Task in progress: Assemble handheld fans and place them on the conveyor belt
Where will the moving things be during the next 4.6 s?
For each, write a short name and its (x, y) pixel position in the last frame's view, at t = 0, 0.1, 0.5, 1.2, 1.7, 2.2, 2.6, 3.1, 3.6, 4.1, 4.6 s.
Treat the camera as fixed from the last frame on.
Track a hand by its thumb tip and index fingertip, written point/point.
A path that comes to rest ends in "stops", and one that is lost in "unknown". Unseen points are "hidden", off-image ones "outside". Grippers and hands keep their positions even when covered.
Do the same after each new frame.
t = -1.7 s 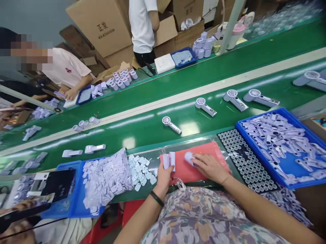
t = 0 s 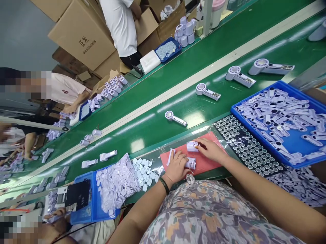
lavender fan head: (192, 146) (190, 150) (187, 151) (178, 151) (178, 151) (189, 150) stops
lavender fan handle shell: (170, 157) (171, 158) (171, 158) (182, 155) (186, 161) (174, 146) (176, 144) (178, 141) (177, 140) stops
left hand: (190, 170)/(190, 161) (191, 168)/(191, 162) (172, 163)/(171, 154) (182, 162)/(181, 162) (182, 163)/(186, 153) (175, 146)/(174, 145) (176, 143)/(176, 145) (178, 140)/(178, 142) (178, 140)/(178, 139) (178, 139)/(176, 135) (177, 139)/(176, 135)
right hand: (197, 146)/(192, 141) (196, 148)/(191, 143) (197, 150)/(193, 143) (185, 160)/(182, 152) (188, 157)/(184, 163) (195, 154)/(192, 146) (189, 150)/(186, 151) (189, 147)/(185, 148) stops

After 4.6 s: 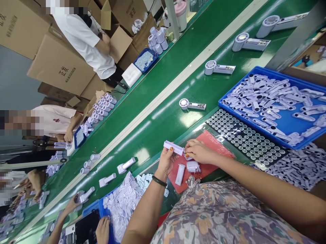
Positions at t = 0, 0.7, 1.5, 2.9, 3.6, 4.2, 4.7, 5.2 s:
lavender fan head: (188, 156) (190, 155) (193, 154) (195, 156) (189, 152) (189, 152) (191, 155) (192, 157)
lavender fan handle shell: (174, 148) (175, 147) (185, 158) (192, 150) (196, 137) (185, 140) (181, 148) (182, 150)
left hand: (174, 148)/(173, 144) (176, 148)/(174, 143) (189, 160)/(189, 155) (190, 160)/(185, 149) (189, 136)/(190, 137) (190, 147)/(189, 140) (188, 153)/(185, 148) (189, 156)/(187, 150)
right hand: (186, 154)/(186, 156) (186, 151)/(188, 155) (196, 158)/(189, 149) (197, 158)/(192, 148) (203, 144)/(202, 147) (190, 139)/(185, 138) (192, 152)/(188, 150) (193, 152)/(192, 155)

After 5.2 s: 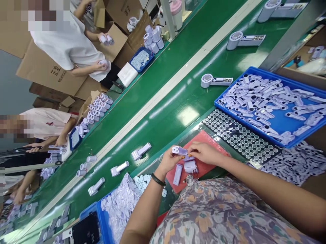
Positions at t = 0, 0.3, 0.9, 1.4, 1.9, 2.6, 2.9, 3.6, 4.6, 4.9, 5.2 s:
lavender fan head: (189, 158) (189, 160) (191, 157) (192, 153) (193, 151) (193, 152) (194, 152) hidden (196, 158) (197, 158) (198, 155)
lavender fan handle shell: (179, 150) (178, 151) (184, 158) (183, 155) (187, 154) (183, 154) (185, 154) (199, 153) (186, 151) stops
left hand: (186, 157)/(184, 151) (186, 158)/(183, 153) (184, 159)/(188, 154) (185, 157)/(188, 152) (185, 156)/(190, 153) (187, 155)/(188, 151) (188, 156)/(189, 151) (197, 160)/(195, 150) (187, 156)/(186, 153) stops
right hand: (190, 153)/(189, 155) (191, 153)/(190, 156) (190, 150)/(190, 152) (194, 157)/(189, 148) (194, 155)/(189, 147) (194, 155)/(189, 147) (194, 156)/(189, 148) (195, 156)/(191, 149) (193, 149)/(191, 149) (191, 150)/(188, 150) (196, 149)/(195, 150)

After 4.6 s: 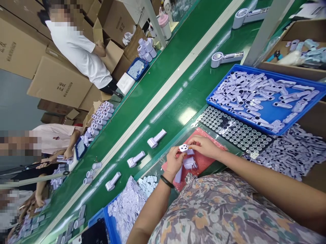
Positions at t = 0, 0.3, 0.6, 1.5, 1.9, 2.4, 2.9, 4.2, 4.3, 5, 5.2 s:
left hand: (185, 153)/(184, 150) (185, 153)/(184, 151) (185, 152)/(184, 149) (185, 149)/(187, 145) (184, 150)/(187, 147) (186, 148)/(186, 146) (185, 147)/(185, 145) (186, 147)/(186, 144) (186, 148)/(186, 144) (184, 151)/(187, 146) (188, 153)/(189, 145)
right hand: (190, 145)/(188, 145) (188, 146)/(185, 147) (193, 145)/(191, 147) (196, 146)/(193, 141) (194, 151)/(188, 142) (194, 150)/(188, 142) stops

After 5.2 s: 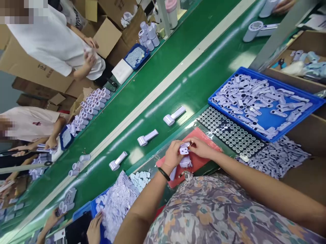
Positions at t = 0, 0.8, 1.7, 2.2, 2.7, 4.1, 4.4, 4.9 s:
lavender fan head: (186, 145) (160, 157) (157, 169) (158, 173) (148, 178) (149, 174) stops
lavender fan handle shell: (184, 150) (151, 165) (145, 169) (141, 177) (134, 181) (136, 175) stops
lavender handheld fan: (174, 116) (174, 116) (174, 116) (174, 116) (174, 116) (186, 135) (181, 138) (179, 135)
lavender handle cover panel: hidden hidden hidden hidden hidden (217, 96) (175, 132) (168, 129)
left hand: (184, 152)/(186, 144) (160, 166)/(154, 158) (154, 175)/(150, 171) (150, 176)/(151, 178) (141, 177)/(139, 179) (186, 143)/(184, 134) (196, 140)/(192, 130) (180, 133)/(181, 133)

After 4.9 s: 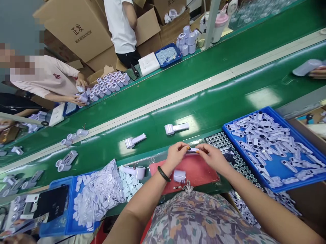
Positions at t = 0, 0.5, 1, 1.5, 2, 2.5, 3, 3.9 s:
lavender handheld fan: (190, 151) (191, 151) (195, 155) (176, 131) (170, 102) (182, 108) stops
lavender handheld fan: (176, 128) (176, 128) (176, 128) (176, 128) (176, 128) (191, 150) (187, 164) (192, 169)
lavender handle cover panel: (194, 150) (192, 149) (197, 151) (183, 130) (177, 102) (186, 109) stops
lavender handle cover panel: hidden hidden hidden hidden (241, 132) (209, 165) (197, 166) (198, 168)
left hand: (187, 147)/(188, 147) (190, 154)/(191, 152) (192, 159)/(194, 157) (162, 136)/(169, 135) (176, 115)/(175, 109) (189, 150)/(193, 145) (195, 170)/(193, 162) (195, 168)/(197, 166)
right hand: (198, 151)/(196, 149) (195, 151)/(193, 151) (197, 157)/(192, 153) (235, 137)/(231, 135) (236, 130)/(236, 129) (215, 167)/(211, 167) (202, 169)/(202, 170) (198, 169)/(194, 164)

